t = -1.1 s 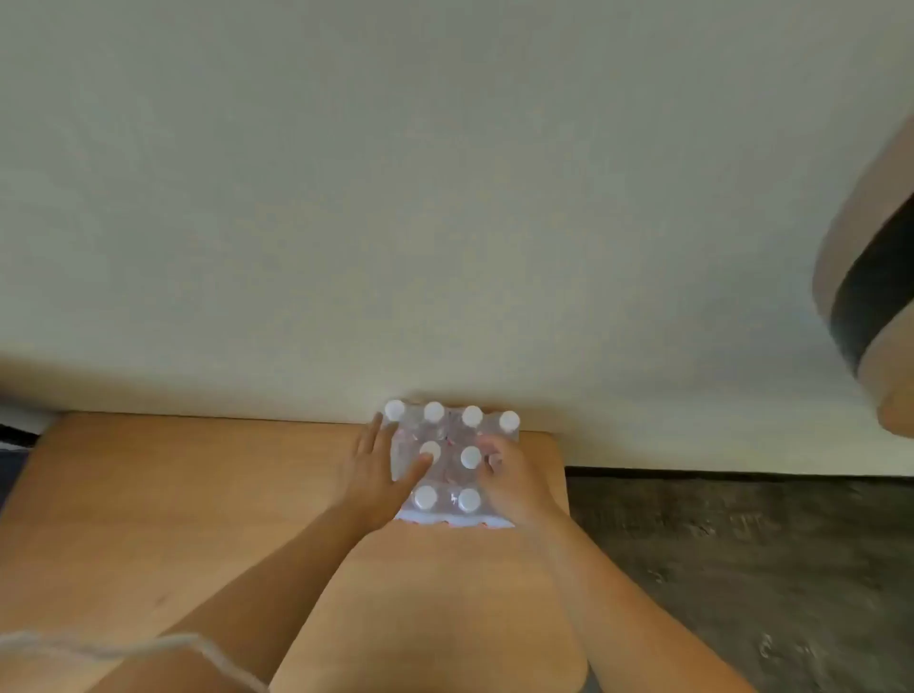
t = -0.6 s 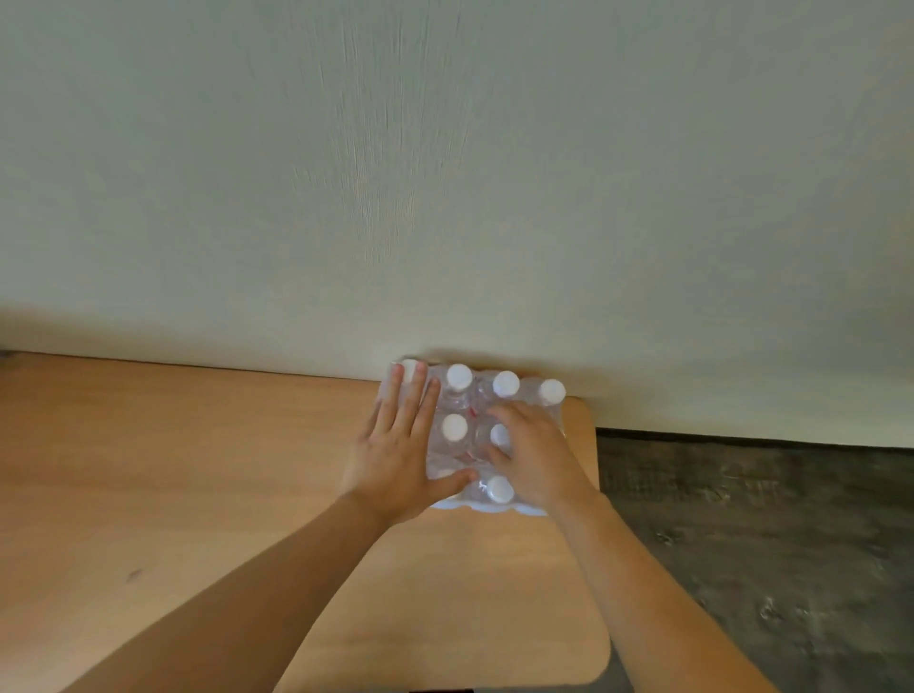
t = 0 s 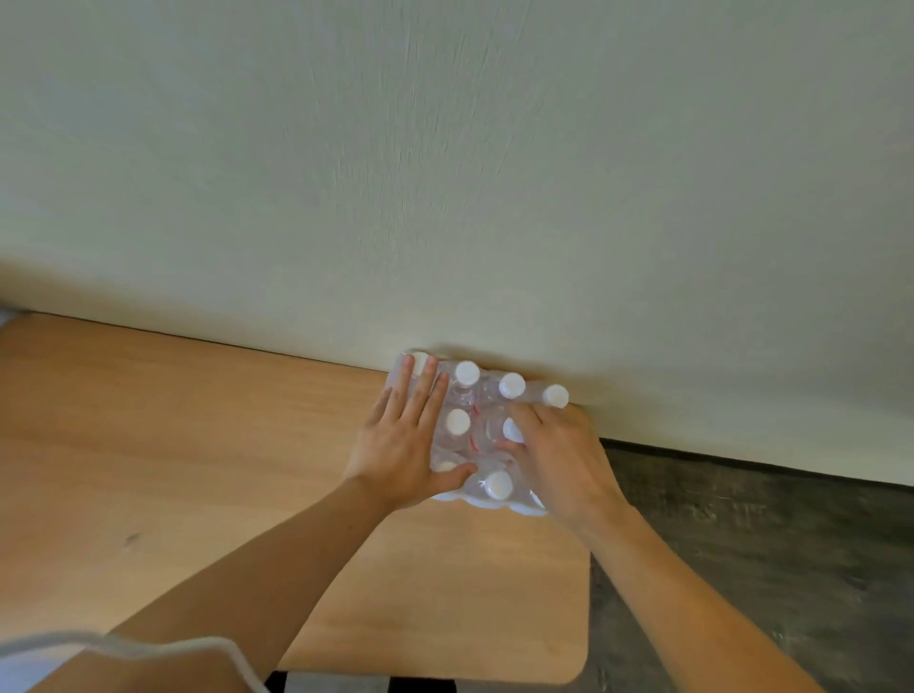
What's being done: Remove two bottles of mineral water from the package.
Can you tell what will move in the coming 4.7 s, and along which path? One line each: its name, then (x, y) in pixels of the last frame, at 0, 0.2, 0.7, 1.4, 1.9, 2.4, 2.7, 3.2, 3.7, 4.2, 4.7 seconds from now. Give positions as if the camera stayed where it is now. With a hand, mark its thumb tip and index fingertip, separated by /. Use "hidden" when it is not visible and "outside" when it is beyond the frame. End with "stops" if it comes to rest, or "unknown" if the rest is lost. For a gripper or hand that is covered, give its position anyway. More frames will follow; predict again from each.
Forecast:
clear water bottle with white cap: (501, 433) (512, 427) (448, 427) (352, 477) (363, 476) (379, 463) (381, 445) (384, 454) (367, 446) (367, 488) outside
clear water bottle with white cap: (456, 430) (456, 430) (454, 431) (452, 431) (455, 432) (486, 425) (493, 447) (490, 437) (509, 420) (552, 511) outside
left hand: (475, 465)/(436, 372) (476, 466)/(437, 373) (466, 488)/(421, 386) (339, 538)/(317, 477) (344, 542)/(327, 486) (361, 532)/(345, 472) (369, 517)/(347, 466) (378, 525)/(354, 477) (368, 526)/(337, 487) (402, 578)/(363, 522) outside
right hand: (505, 459)/(505, 427) (519, 425)/(530, 412) (470, 388)/(487, 384) (444, 435)/(443, 410) (443, 430)/(436, 411) (502, 428)/(504, 404) (528, 444)/(542, 413) (461, 447)/(500, 397) (460, 448)/(496, 404) (522, 541)/(528, 459) outside/(330, 627)

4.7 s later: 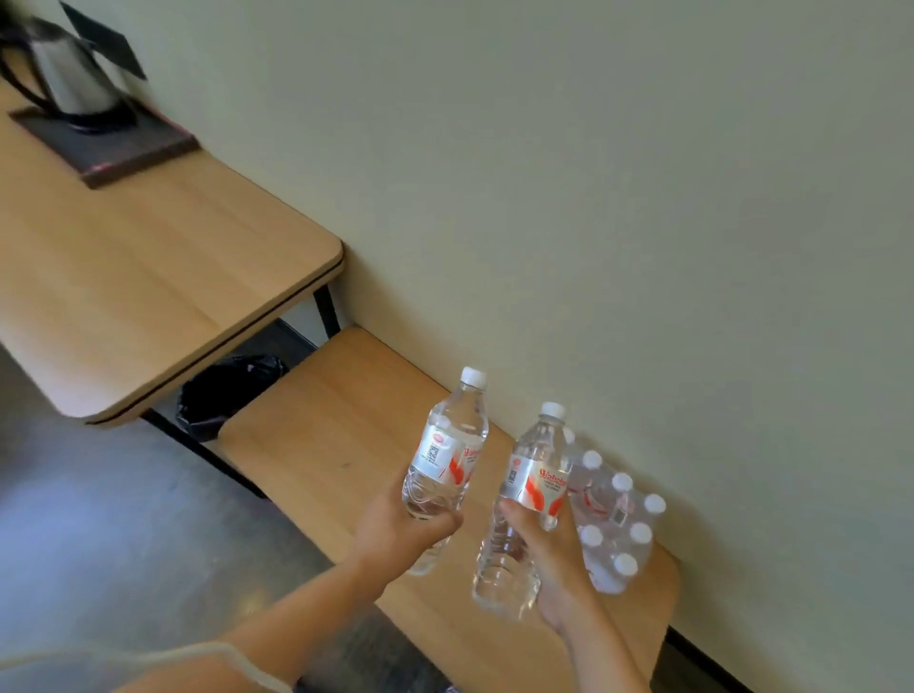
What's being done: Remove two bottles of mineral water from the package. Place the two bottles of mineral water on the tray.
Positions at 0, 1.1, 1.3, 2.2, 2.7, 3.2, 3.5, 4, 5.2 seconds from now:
clear water bottle with white cap: (444, 464) outside outside outside outside (95, 76) (114, 68) (134, 89) (92, 59)
clear water bottle with white cap: (524, 510) outside outside outside (23, 109) (93, 88) (128, 81) (128, 81) (98, 64)
left hand: (459, 522)/(442, 481) outside outside outside outside (78, 93)/(91, 82) (96, 83)/(117, 72) (133, 109)/(135, 79) (104, 36)/(115, 38)
right hand: (496, 511)/(516, 482) outside outside outside (3, 100)/(37, 105) (77, 87)/(109, 84) (114, 85)/(142, 73) (115, 88)/(139, 67) (111, 49)/(117, 39)

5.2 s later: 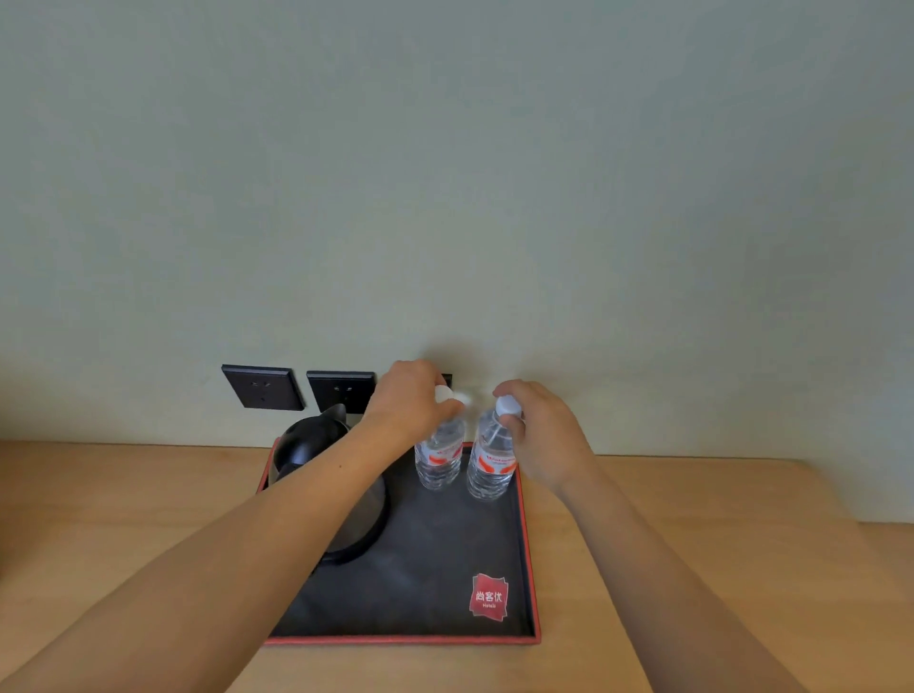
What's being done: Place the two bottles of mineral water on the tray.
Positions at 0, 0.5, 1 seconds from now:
right hand: (510, 417)/(496, 394) (499, 406)/(488, 383) (496, 406)/(478, 375)

